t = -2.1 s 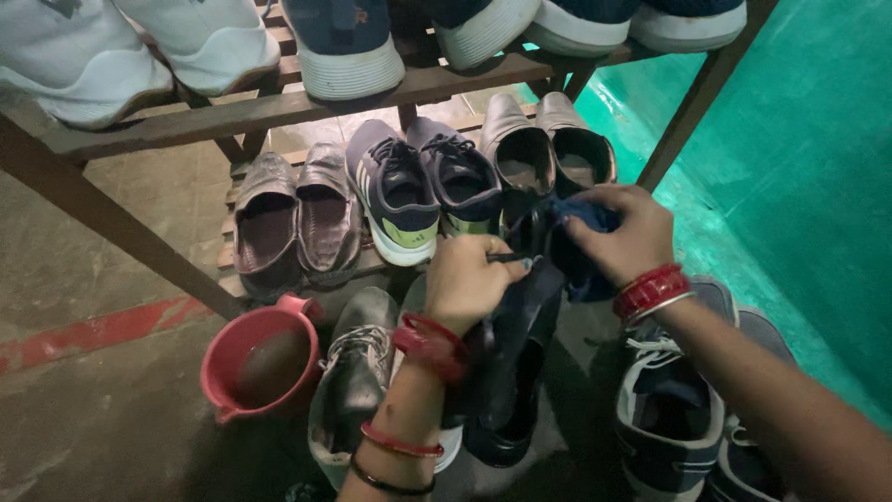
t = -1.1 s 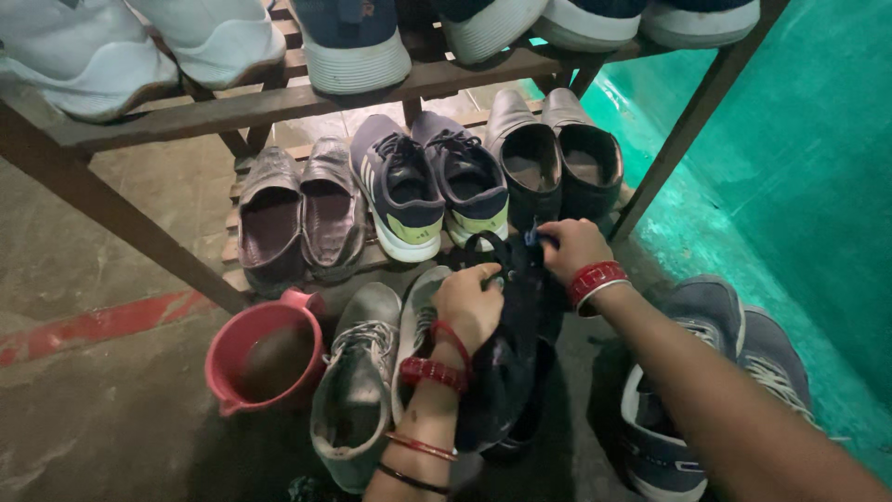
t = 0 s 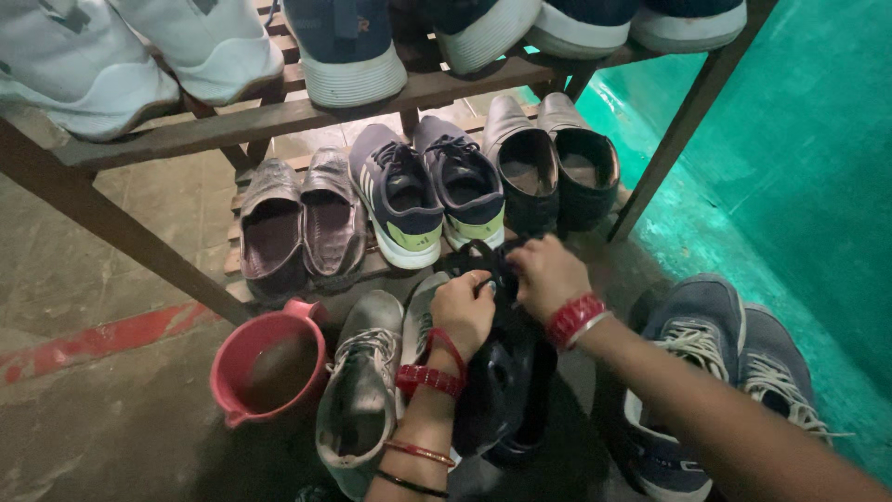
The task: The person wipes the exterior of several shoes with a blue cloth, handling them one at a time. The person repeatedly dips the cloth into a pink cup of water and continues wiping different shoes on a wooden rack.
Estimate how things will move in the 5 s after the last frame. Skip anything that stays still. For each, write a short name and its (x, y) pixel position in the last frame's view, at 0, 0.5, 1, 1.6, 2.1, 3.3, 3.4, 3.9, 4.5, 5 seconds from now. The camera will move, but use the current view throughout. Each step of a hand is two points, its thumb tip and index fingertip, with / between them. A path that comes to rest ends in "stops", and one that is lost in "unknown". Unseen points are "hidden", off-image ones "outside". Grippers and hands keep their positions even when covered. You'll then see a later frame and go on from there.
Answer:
blue cloth: (513, 279) (505, 273) (513, 286) (521, 279) hidden (490, 273) (487, 269) (475, 275) (495, 249) (500, 240)
black clog: (491, 356) (495, 360) (493, 360) (496, 356) (492, 361) (494, 359) (494, 362) (489, 380) (496, 357) (501, 353)
left hand: (489, 284)/(485, 273) (488, 285)/(488, 275) (477, 282)/(479, 263) (475, 282)/(460, 249) (473, 272)/(475, 272) (483, 293)/(478, 288) (474, 283)/(477, 283) (460, 278)/(470, 279) (480, 276)/(472, 285) (483, 268)/(484, 276)
right hand: (520, 277)/(513, 262) (515, 268)/(505, 255) (533, 322)/(499, 303) (515, 275)/(519, 265) (487, 278)/(495, 266) (486, 306)/(495, 264) (489, 296)/(495, 276) (492, 343)/(484, 282) (496, 243)/(512, 242) (495, 258)/(514, 231)

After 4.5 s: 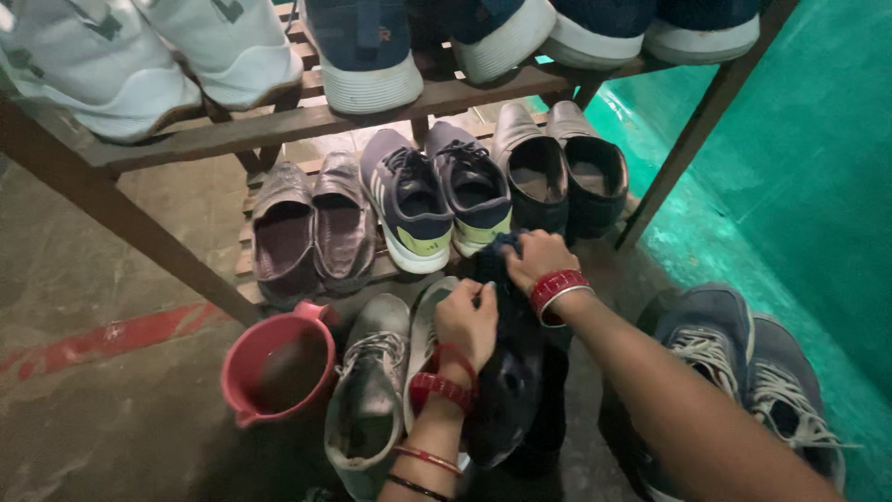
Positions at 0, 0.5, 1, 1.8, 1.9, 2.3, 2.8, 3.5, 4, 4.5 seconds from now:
blue cloth: (505, 255) (510, 247) (528, 225) (496, 245) (495, 236) (539, 270) (570, 266) (539, 306) (555, 307) (525, 314)
black clog: (505, 363) (509, 359) (554, 189) (523, 251) (515, 252) (519, 283) (521, 304) (476, 324) (475, 337) (489, 365)
left hand: (490, 282)/(482, 291) (492, 275)/(493, 282) (520, 259)/(512, 240) (487, 274)/(495, 263) (502, 274)/(492, 256) (489, 269)/(500, 297) (465, 273)/(475, 298) (413, 292)/(437, 290) (427, 292)/(446, 292) (465, 293)/(439, 269)
right hand: (505, 249)/(522, 249) (505, 264)/(523, 238) (506, 248)/(528, 217) (511, 282)/(490, 254) (512, 276)/(490, 244) (514, 248)/(508, 222) (514, 225)/(504, 223) (502, 266)/(487, 263) (493, 293)/(486, 275) (502, 316)/(517, 298)

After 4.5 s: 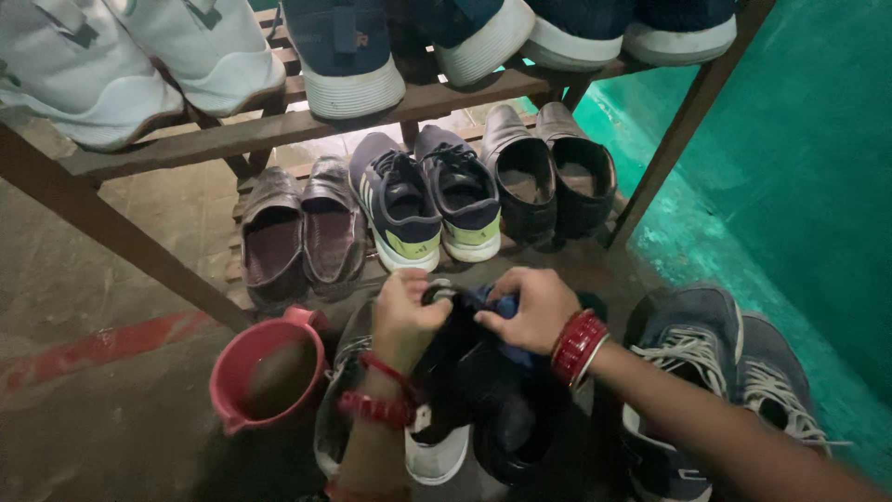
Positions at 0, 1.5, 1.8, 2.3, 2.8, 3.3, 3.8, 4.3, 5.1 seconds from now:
blue cloth: (505, 318) (528, 274) (541, 259) (514, 261) (550, 256) (497, 289) (557, 251) (624, 307) (659, 248)
black clog: (471, 370) (496, 309) (485, 319) (450, 339) (457, 321) (457, 357) (484, 326) (534, 284) (586, 290)
left hand: (446, 298)/(420, 275) (489, 336)/(469, 339) (493, 357)/(489, 352) (505, 301)/(509, 301) (504, 285)/(496, 301) (541, 344)/(525, 355) (546, 345)/(535, 366) (465, 289)/(477, 325) (508, 321)/(539, 327)
right hand: (481, 320)/(497, 302) (528, 271)/(515, 250) (539, 240)/(546, 226) (526, 304)/(510, 276) (563, 228)/(559, 210) (501, 304)/(494, 289) (556, 256)/(557, 241) (619, 272)/(633, 275) (628, 233)/(638, 251)

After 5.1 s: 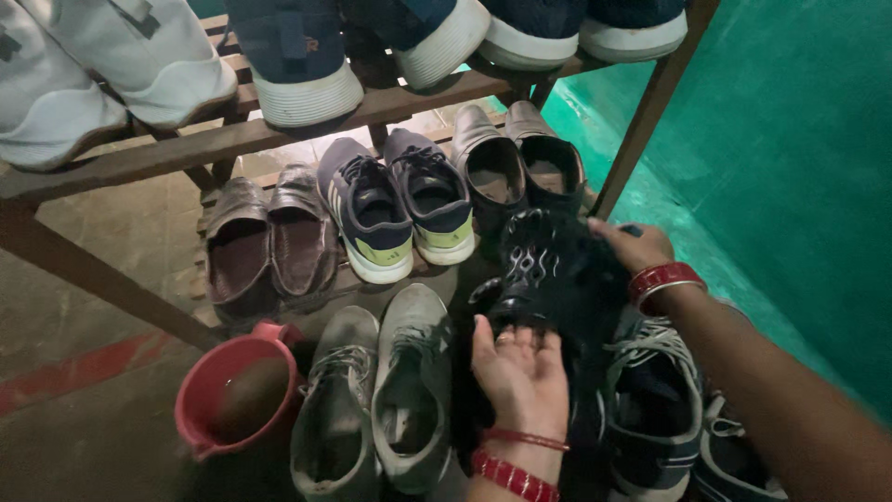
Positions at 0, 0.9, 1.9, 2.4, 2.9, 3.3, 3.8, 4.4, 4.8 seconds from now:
blue cloth: (624, 240) (583, 280) (579, 302) (542, 285) (573, 264) (526, 285) (565, 273) (577, 273) (582, 264)
black clog: (551, 286) (576, 339) (573, 362) stops
left hand: (476, 322)/(508, 326) (511, 357)/(509, 337) (482, 351)/(488, 329) (494, 350)/(496, 318) (530, 321)/(507, 286) (510, 328)/(492, 291) (556, 379)/(530, 325) (512, 343)/(501, 332) (601, 389)/(601, 382)
right hand: (594, 226)/(605, 244) (567, 326)/(584, 241) (586, 335)/(600, 312) (540, 304)/(539, 277) (558, 267)/(563, 259) (510, 270)/(509, 261) (550, 250)/(555, 249) (569, 246)/(572, 248) (574, 236)/(576, 240)

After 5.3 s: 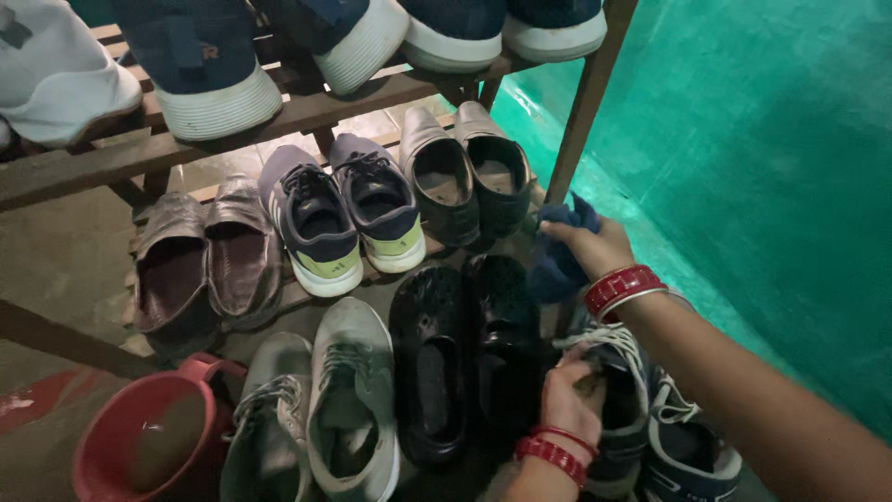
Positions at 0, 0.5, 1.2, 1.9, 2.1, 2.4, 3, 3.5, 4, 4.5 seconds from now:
blue cloth: (560, 251) (618, 135) (532, 199) (516, 210) (502, 209) (440, 232) (401, 298) (470, 267) (376, 317) (453, 247)
navy sneaker with white laces: (608, 383) (626, 337) (464, 309) (437, 315) (392, 326) (378, 352) (386, 345) stops
left hand: (587, 365)/(590, 341) (651, 317)/(650, 300) (445, 312)/(437, 308) (413, 307)/(430, 292) (389, 324)/(401, 320) (407, 343)/(416, 332) (392, 334)/(415, 332) (391, 343)/(410, 332) (384, 344)/(409, 337) (384, 345)/(410, 338)
right hand: (548, 225)/(554, 225) (611, 94)/(609, 97) (514, 162)/(519, 157) (497, 174)/(501, 165) (484, 180)/(496, 172) (429, 210)/(435, 164) (420, 342)/(394, 287) (484, 277)/(460, 245) (380, 349)/(378, 296) (456, 268)/(453, 235)

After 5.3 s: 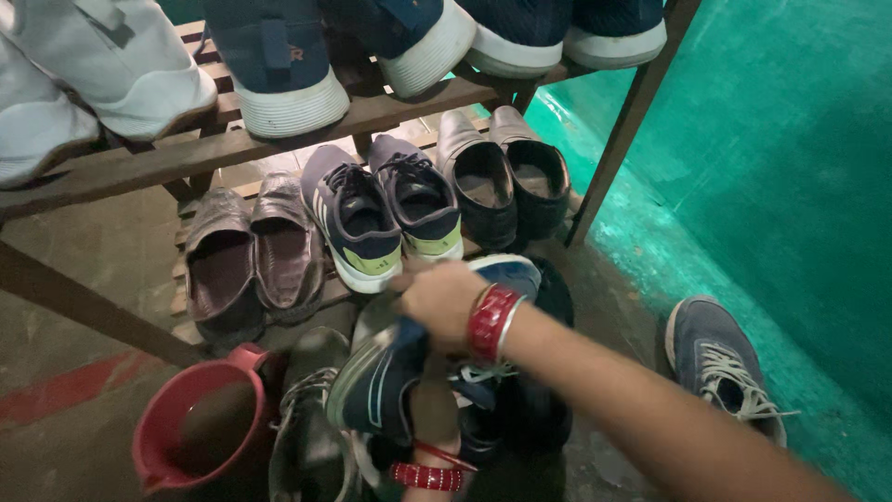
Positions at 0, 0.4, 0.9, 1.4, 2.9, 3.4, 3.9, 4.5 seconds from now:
blue cloth: (410, 332) (469, 288) (480, 278) (441, 342) (495, 291) (465, 274) (312, 284) (191, 426)
navy sneaker with white laces: (425, 349) (425, 351) (416, 344) (413, 338) (414, 333) (403, 335) (407, 318) (420, 310)
left hand: (442, 368)/(449, 372) (428, 346)/(455, 342) (411, 326)/(439, 322) (378, 324)/(428, 308) (349, 321)/(415, 299) (387, 310)/(420, 305) (392, 326)/(409, 311) (404, 319)/(420, 346)
right hand: (435, 335)/(406, 319) (489, 307)/(451, 273) (492, 303)/(479, 232) (475, 369)/(410, 332) (507, 309)/(477, 269) (461, 288)/(456, 248) (314, 284)/(298, 248) (227, 427)/(177, 398)

